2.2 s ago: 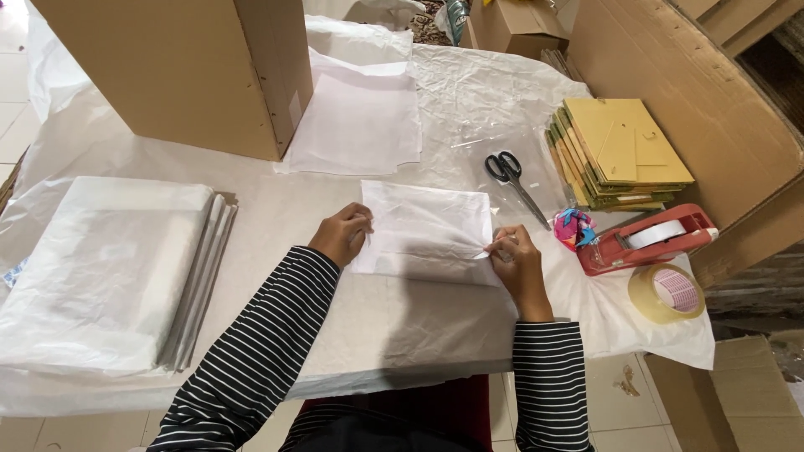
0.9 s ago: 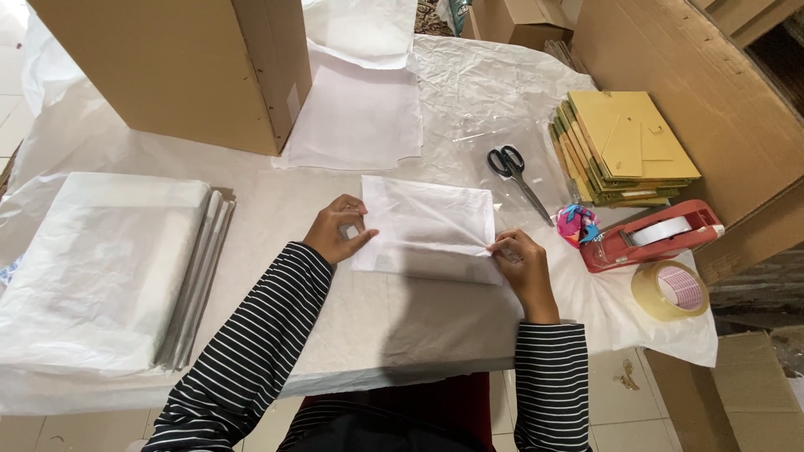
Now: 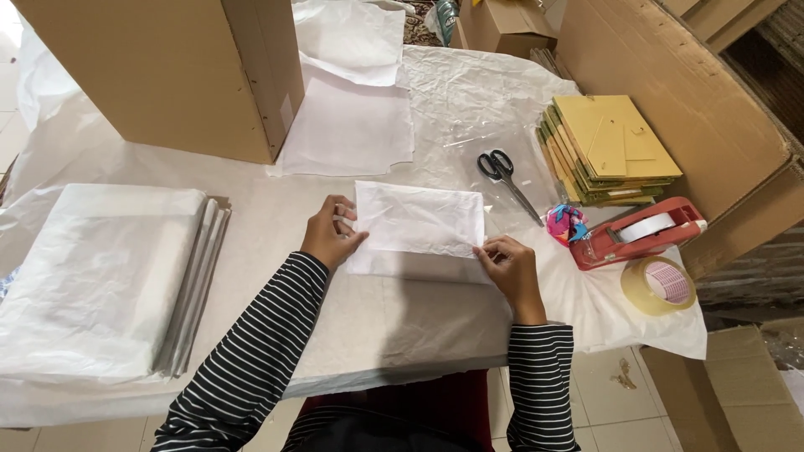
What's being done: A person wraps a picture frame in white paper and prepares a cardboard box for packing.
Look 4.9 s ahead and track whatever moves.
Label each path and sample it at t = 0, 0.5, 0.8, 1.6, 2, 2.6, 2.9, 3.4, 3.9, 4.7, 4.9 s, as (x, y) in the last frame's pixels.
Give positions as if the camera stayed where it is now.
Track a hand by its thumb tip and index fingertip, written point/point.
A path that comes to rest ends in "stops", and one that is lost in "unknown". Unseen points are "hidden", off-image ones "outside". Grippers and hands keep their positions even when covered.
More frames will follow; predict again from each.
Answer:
left hand: (363, 236)/(350, 208) (369, 233)/(361, 222) (368, 231)/(361, 233) (365, 234)/(359, 243) stops
right hand: (473, 249)/(478, 253) (471, 249)/(479, 253) (471, 248)/(478, 253) (476, 247)/(485, 248) (476, 250)/(484, 249) (478, 253)/(492, 258) (478, 254)/(491, 259) (480, 259)/(489, 263) (478, 251)/(491, 239) (423, 203)/(423, 185) (408, 225)/(408, 199)

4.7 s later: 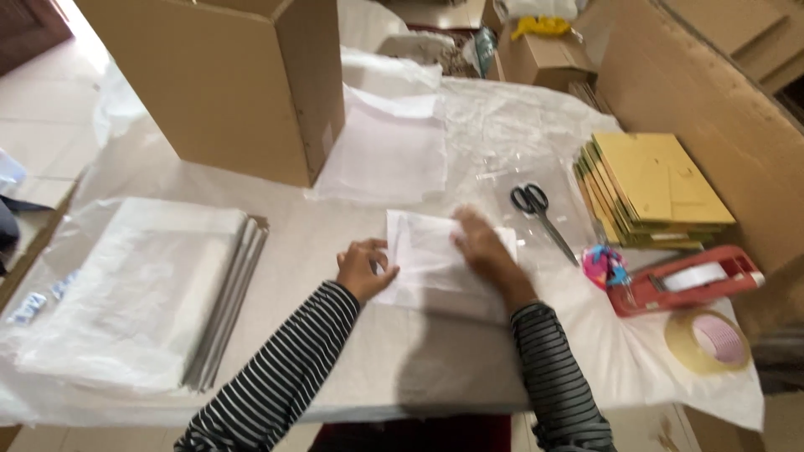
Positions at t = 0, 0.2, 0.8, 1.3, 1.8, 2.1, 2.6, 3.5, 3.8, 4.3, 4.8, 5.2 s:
left hand: (394, 269)/(385, 274) (394, 270)/(387, 273) (401, 256)/(405, 230) (433, 251)/(435, 226) (440, 275)/(436, 230) (441, 284)/(436, 233) (442, 290)/(437, 235) (434, 274)/(439, 249) unknown
right hand: (455, 236)/(455, 217) (438, 256)/(439, 230) (432, 279)/(421, 257) (442, 272)/(442, 237) (441, 272)/(449, 237) (442, 283)/(448, 247) (442, 288)/(448, 255) (677, 306)/(684, 313) (663, 278)/(664, 282) (668, 269)/(661, 273) (670, 273)/(674, 274) (659, 280)/(657, 276)

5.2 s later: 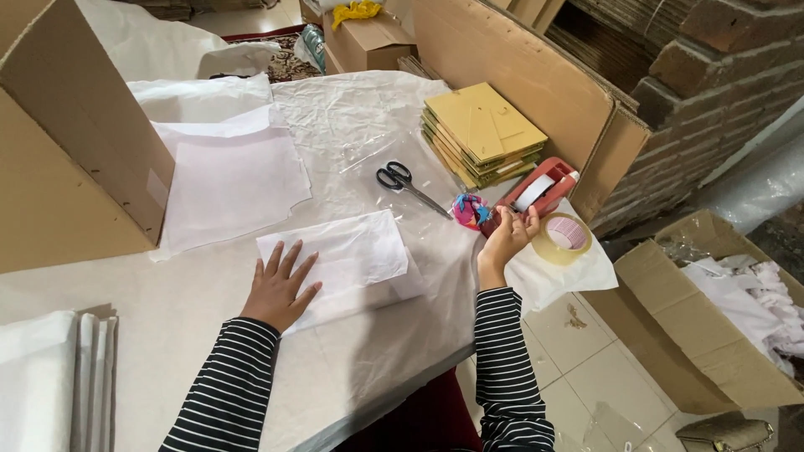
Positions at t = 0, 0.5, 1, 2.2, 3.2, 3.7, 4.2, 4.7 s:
right hand: (502, 208)/(501, 205) (503, 213)/(495, 210) (495, 206)/(502, 207) (493, 209)/(490, 215) (485, 216)/(517, 221) (479, 234)/(483, 231) (516, 214)/(519, 223) (502, 209)/(501, 216)

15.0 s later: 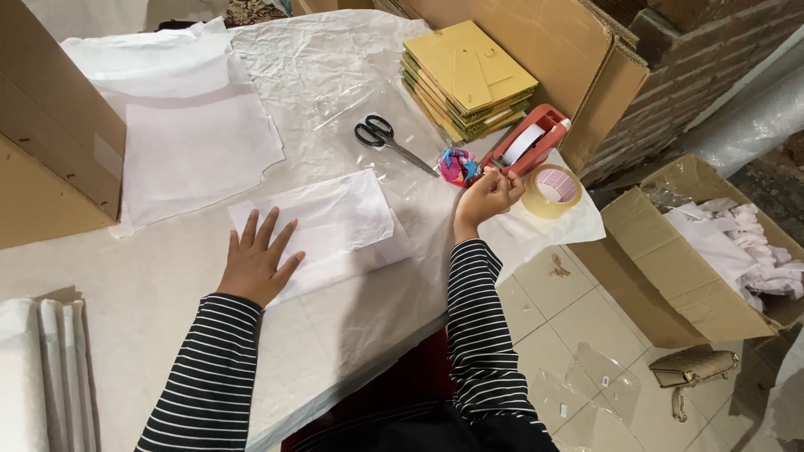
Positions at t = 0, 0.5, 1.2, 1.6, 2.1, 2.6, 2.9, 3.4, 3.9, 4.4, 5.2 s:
strip of clear tape: (500, 169) (502, 175) (401, 192) (384, 204) (375, 214) (309, 245) (311, 249) (306, 251) (309, 256) (318, 260) (319, 261)
left hand: (303, 253)/(295, 224) (302, 255)/(295, 225) (297, 260)/(287, 231) (294, 260)/(286, 232) (292, 261)/(284, 233) (296, 261)/(285, 231) (303, 261)/(297, 242) (297, 263)/(296, 253) (293, 269)/(302, 271) stops
right hand: (495, 169)/(488, 169) (493, 170)/(486, 172) (396, 197)/(398, 171) (377, 213)/(386, 178) (368, 231)/(383, 184) (315, 258)/(304, 251) (319, 263)/(311, 251) (313, 264)/(313, 250) (312, 264)/(314, 246) (329, 259)/(329, 243) (340, 257)/(350, 235)

